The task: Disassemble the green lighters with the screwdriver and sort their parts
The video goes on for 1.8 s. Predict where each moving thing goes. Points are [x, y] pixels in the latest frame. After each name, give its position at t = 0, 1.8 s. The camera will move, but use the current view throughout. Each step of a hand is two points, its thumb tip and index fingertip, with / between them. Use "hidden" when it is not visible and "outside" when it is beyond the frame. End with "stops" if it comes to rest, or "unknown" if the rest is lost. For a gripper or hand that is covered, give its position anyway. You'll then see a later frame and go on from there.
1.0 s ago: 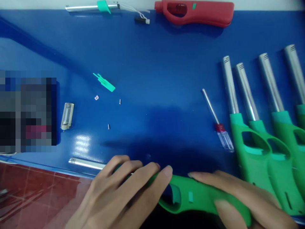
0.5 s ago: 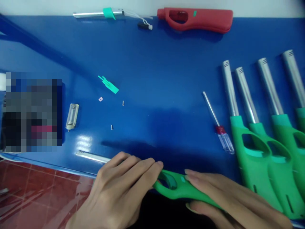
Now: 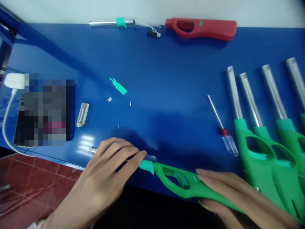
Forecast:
green long-neck lighter: [190, 184] [191, 123]
left hand: [123, 160]/[145, 155] [117, 124]/[118, 122]

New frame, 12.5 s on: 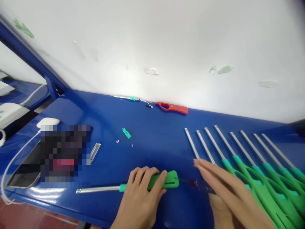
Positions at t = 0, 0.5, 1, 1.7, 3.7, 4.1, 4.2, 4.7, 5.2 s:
green long-neck lighter: [153, 182] [153, 181] [153, 181] [153, 181] [213, 192] stops
screwdriver with red and clear handle: [192, 183] [193, 180] [187, 183] [193, 180] hidden [178, 177] [177, 170] [189, 165] [189, 165]
left hand: [159, 184]/[166, 172] [159, 183]/[166, 171] [160, 183]/[167, 171] [160, 183]/[166, 171] [164, 194]/[186, 190] [134, 172]/[150, 166] [127, 167]/[143, 161] [131, 119]/[132, 112] [139, 103]/[139, 96]
right hand: [211, 184]/[194, 176] [204, 182]/[197, 181] [203, 184]/[186, 178] [208, 182]/[198, 172] unknown

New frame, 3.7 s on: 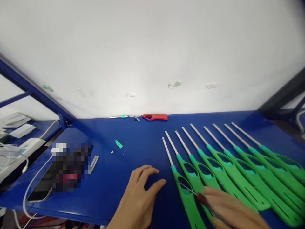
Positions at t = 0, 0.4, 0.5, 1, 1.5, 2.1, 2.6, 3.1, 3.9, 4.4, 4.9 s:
screwdriver with red and clear handle: hidden [156, 169] [158, 166] [167, 160] stops
metal nozzle tube with teal collar and wires: [123, 116] [123, 116] [123, 116] [123, 116] [123, 116] [118, 116] [71, 191] [81, 182] [100, 209] [97, 204] [100, 207]
red casing half with green switch: [155, 116] [155, 116] [155, 116] [155, 116] [155, 116] [156, 116] [150, 139] [146, 130] [144, 132] stops
red casing half with open inner side: [155, 119] [155, 119] [155, 119] [155, 119] [155, 119] [156, 119] [151, 141] [147, 144] [148, 186] [145, 188] [143, 194]
left hand: [147, 187]/[164, 180] [123, 172]/[136, 166] [118, 168]/[130, 162] [123, 133]/[123, 127] [130, 120]/[130, 114] [124, 124]/[123, 117] [74, 192]/[86, 177] [87, 180]/[98, 168] [109, 201]/[115, 194] [104, 198]/[110, 192] [107, 200]/[114, 195]

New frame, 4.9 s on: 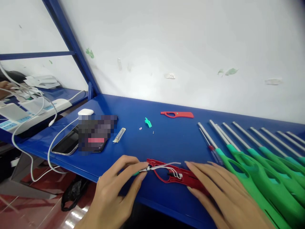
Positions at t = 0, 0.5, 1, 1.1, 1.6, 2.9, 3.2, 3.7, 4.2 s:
red casing half with open inner side: [180, 176] [179, 182] [179, 182] [179, 181] [179, 182] [180, 182] [179, 184] [180, 183] [182, 182]
left hand: [140, 168]/[150, 165] [142, 173]/[152, 167] [143, 172]/[152, 174] [143, 172]/[151, 174] [141, 173]/[151, 176] [148, 172]/[151, 179] [146, 171]/[150, 178] [146, 173]/[152, 177] [147, 174]/[153, 178]
right hand: [198, 190]/[189, 166] [190, 188]/[180, 173] [190, 186]/[180, 172] [190, 185]/[180, 173] [192, 185]/[182, 172] [194, 186]/[179, 176] [191, 187]/[180, 176] [186, 186]/[185, 176] [186, 188]/[183, 175]

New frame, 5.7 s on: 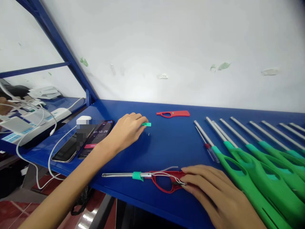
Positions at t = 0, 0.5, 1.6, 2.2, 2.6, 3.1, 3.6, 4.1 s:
teal plastic trigger piece: [146, 125] [165, 176] [181, 159] [162, 186] [162, 181] [160, 179] [167, 181] [171, 184]
left hand: [146, 127]/[147, 127] [161, 179]/[165, 177] [172, 155]/[182, 149] [153, 192]/[172, 176] [154, 183]/[165, 179] [137, 182]/[154, 178] [145, 181]/[160, 183] [148, 184]/[160, 191]
right hand: [195, 182]/[181, 180] [194, 183]/[181, 180] [192, 183]/[182, 180] [191, 186]/[182, 183] [192, 185]/[183, 185] [191, 184]/[182, 186] [191, 188]/[182, 185] [193, 185]/[185, 186]

